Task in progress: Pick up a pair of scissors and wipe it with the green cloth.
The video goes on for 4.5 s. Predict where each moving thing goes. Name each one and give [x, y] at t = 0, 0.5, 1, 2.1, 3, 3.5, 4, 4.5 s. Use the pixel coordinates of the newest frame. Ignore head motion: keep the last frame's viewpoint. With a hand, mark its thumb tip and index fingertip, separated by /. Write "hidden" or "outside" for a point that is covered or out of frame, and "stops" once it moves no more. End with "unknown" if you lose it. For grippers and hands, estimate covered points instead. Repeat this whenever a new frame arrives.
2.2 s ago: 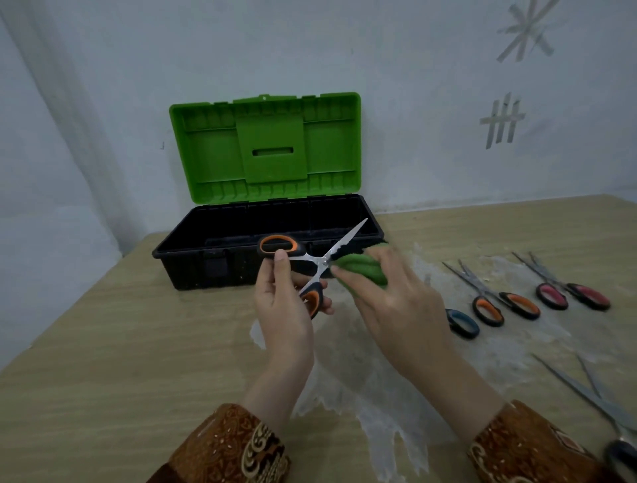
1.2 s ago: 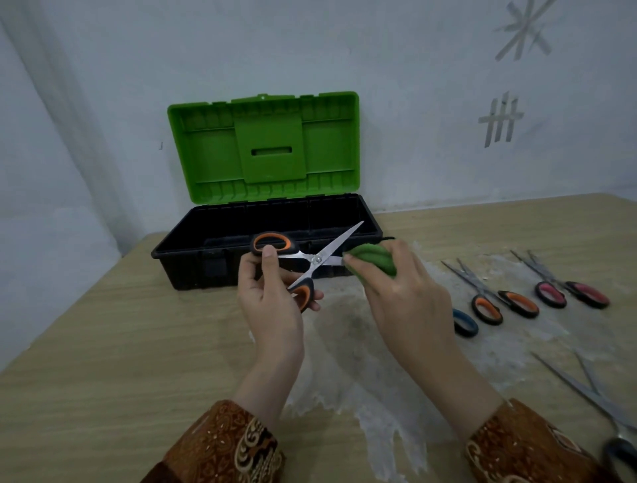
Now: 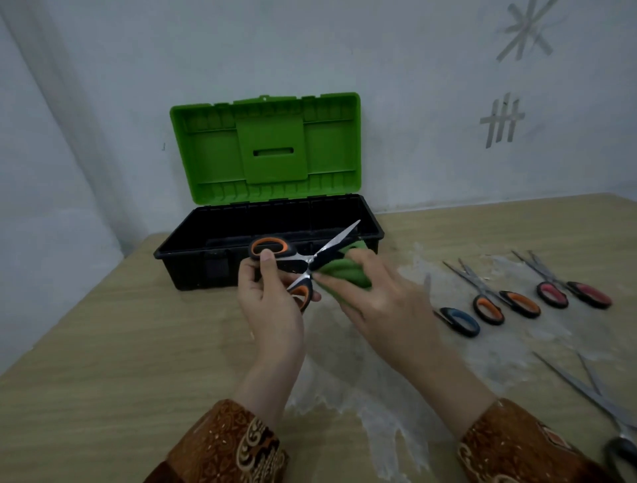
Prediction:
orange and black scissors: [309, 260] [303, 258] [311, 258] [324, 267] [314, 267] [314, 272] [327, 271] [320, 263]
green cloth: [348, 270] [388, 253] [399, 271] [362, 266] [350, 269] [351, 268] [402, 255] [360, 261]
left hand: [264, 250]/[282, 260] [253, 247]/[272, 257] [260, 244]/[279, 250] [289, 245]/[303, 253] [290, 247]/[303, 255] [281, 244]/[295, 254] [283, 245]/[298, 256] [271, 244]/[286, 255]
right hand: [339, 282]/[323, 269] [377, 262]/[362, 243] [384, 256]/[378, 235] [349, 279]/[341, 256] [348, 286]/[330, 266] [348, 279]/[328, 264] [392, 247]/[385, 224] [355, 274]/[339, 256]

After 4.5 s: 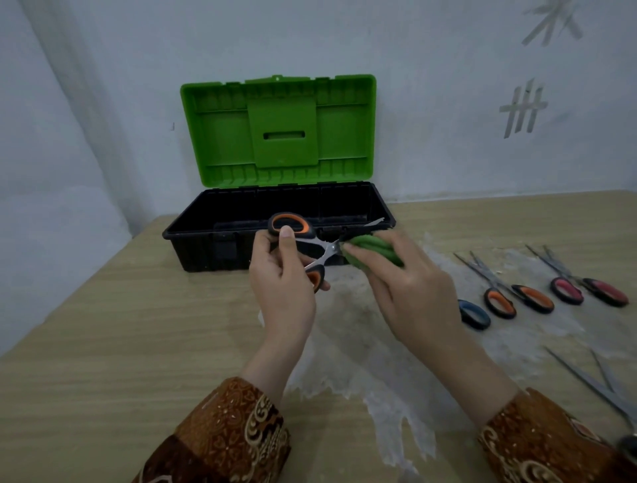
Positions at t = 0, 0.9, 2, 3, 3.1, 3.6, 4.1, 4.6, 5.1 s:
orange and black scissors: [330, 248] [350, 264] [345, 262] [330, 248] [323, 246] [314, 242] [311, 240] [320, 242] [342, 262]
green cloth: [372, 248] [383, 246] [406, 262] [375, 284] [387, 273] [398, 246] [399, 245] [407, 264] [374, 271]
left hand: [282, 227]/[297, 239] [322, 232]/[326, 244] [301, 229]/[315, 243] [283, 223]/[296, 235] [274, 223]/[289, 236] [262, 225]/[278, 239] [258, 222]/[276, 234] [273, 217]/[286, 234] [320, 228]/[327, 243]
right hand: [366, 260]/[350, 242] [383, 269]/[364, 251] [396, 258]/[388, 229] [359, 279]/[347, 248] [378, 276]/[367, 246] [395, 255]/[377, 252] [404, 265]/[383, 255] [391, 246]/[381, 223] [374, 277]/[351, 238]

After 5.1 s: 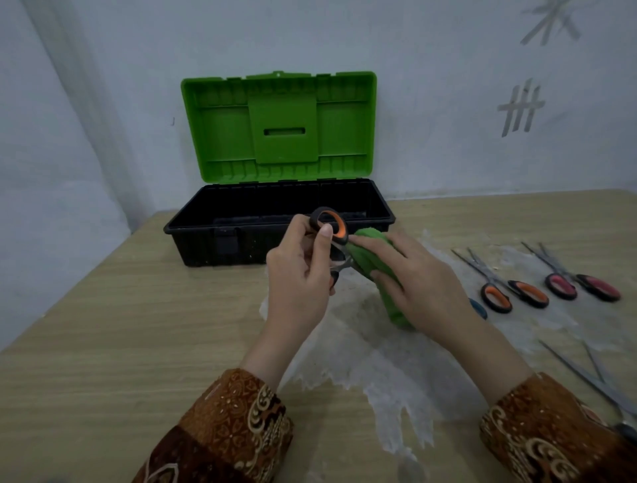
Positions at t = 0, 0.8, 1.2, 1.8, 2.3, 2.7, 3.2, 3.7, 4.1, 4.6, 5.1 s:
orange and black scissors: [344, 256] [337, 250] [325, 244] [325, 238] [335, 241] [324, 243] [326, 239] [321, 238] [319, 236] [323, 238] [340, 241]
green cloth: [374, 266] [422, 257] [360, 275] [356, 261] [387, 248] [359, 250] [376, 252] [354, 276] [354, 270] [395, 248] [431, 244]
left hand: [323, 223]/[329, 237] [296, 219]/[305, 232] [301, 223]/[311, 237] [310, 223]/[317, 235] [294, 215]/[303, 226] [289, 213]/[301, 224] [284, 215]/[299, 224] [285, 216]/[298, 226] [290, 217]/[303, 228] [279, 216]/[293, 228] [295, 213]/[309, 225]
right hand: [375, 272]/[352, 233] [418, 244]/[421, 215] [348, 281]/[330, 250] [356, 271]/[332, 244] [382, 257]/[366, 222] [366, 262]/[344, 229] [371, 257]/[356, 218] [347, 278]/[322, 249] [353, 271]/[326, 245] [390, 246]/[375, 212] [428, 241]/[421, 206]

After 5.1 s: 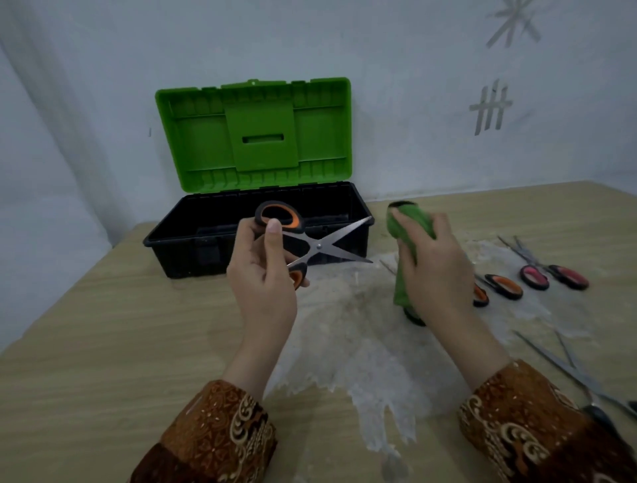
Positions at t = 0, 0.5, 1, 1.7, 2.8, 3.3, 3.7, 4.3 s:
orange and black scissors: [317, 246] [304, 241] [308, 250] [292, 241] [317, 255] [299, 246] [307, 245] [296, 241]
green cloth: [407, 244] [360, 261] [353, 267] [367, 256] [385, 254] [355, 257] [366, 252] [353, 272]
left hand: [270, 221]/[285, 232] [253, 221]/[269, 231] [267, 223]/[282, 232] [239, 224]/[257, 240] [274, 222]/[285, 234] [246, 229]/[264, 247] [253, 229]/[271, 241] [245, 223]/[263, 232]
right hand: [404, 241]/[396, 208] [355, 260]/[336, 232] [350, 267]/[333, 249] [362, 257]/[345, 230] [378, 252]/[370, 221] [348, 265]/[339, 234] [361, 261]/[355, 235] [341, 259]/[334, 231]

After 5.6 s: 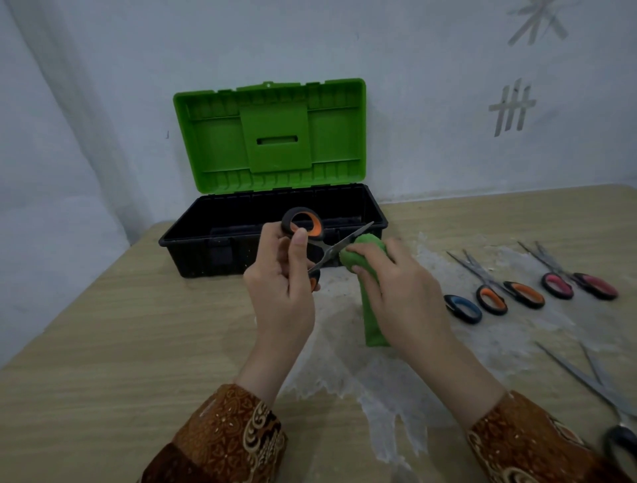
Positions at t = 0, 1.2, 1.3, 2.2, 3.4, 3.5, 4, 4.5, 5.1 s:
orange and black scissors: [329, 252] [311, 252] [316, 259] [297, 243] [339, 256] [340, 248] [330, 258] [306, 243] [350, 274]
green cloth: [368, 279] [336, 278] [344, 264] [386, 255] [378, 270] [369, 291] [411, 260] [421, 294] [490, 395]
left hand: [297, 228]/[310, 236] [279, 231]/[295, 241] [274, 232]/[290, 242] [242, 230]/[262, 240] [324, 240]/[325, 247] [331, 246]/[330, 247] [282, 230]/[298, 239] [249, 228]/[270, 240] [281, 281]/[307, 284]
right hand: [354, 265]/[351, 249] [327, 285]/[316, 264] [339, 278]/[329, 262] [381, 262]/[373, 244] [367, 255]/[356, 233] [357, 264]/[344, 247] [408, 240]/[403, 224] [402, 267]/[394, 241] [359, 344]/[346, 323]

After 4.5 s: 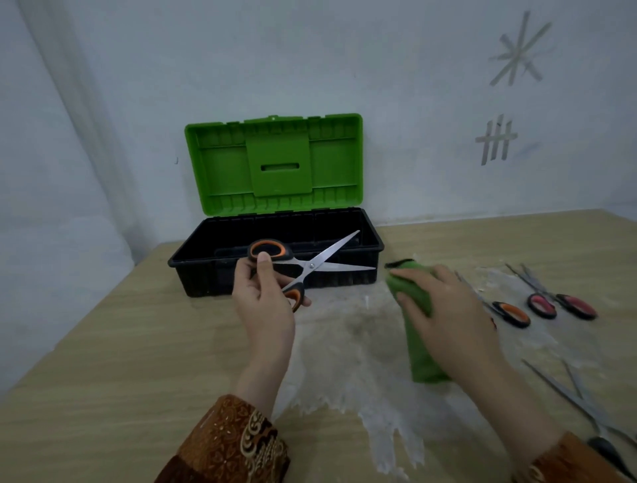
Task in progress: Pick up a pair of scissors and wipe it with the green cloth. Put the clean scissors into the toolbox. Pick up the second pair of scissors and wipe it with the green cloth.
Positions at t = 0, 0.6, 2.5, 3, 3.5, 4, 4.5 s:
orange and black scissors: [311, 266] [351, 296] hidden hidden hidden hidden hidden
green cloth: [416, 314] [483, 411] [483, 411] [483, 411] [483, 411] [483, 411] [467, 406]
blue and black scissors: [441, 330] [441, 330] [441, 330] [441, 330] [453, 266] [454, 333] [365, 329]
left hand: [259, 253]/[277, 264] [290, 302]/[313, 305] [315, 262]/[314, 256] [401, 286]/[391, 289] [416, 287]/[410, 278] [363, 283]/[378, 285] [305, 287]/[332, 294]
right hand: [398, 289]/[390, 265] [361, 359]/[349, 341] [349, 242]/[350, 241] [425, 288]/[441, 289] [433, 289]/[458, 290] [390, 317]/[409, 326] [435, 371]/[451, 340]

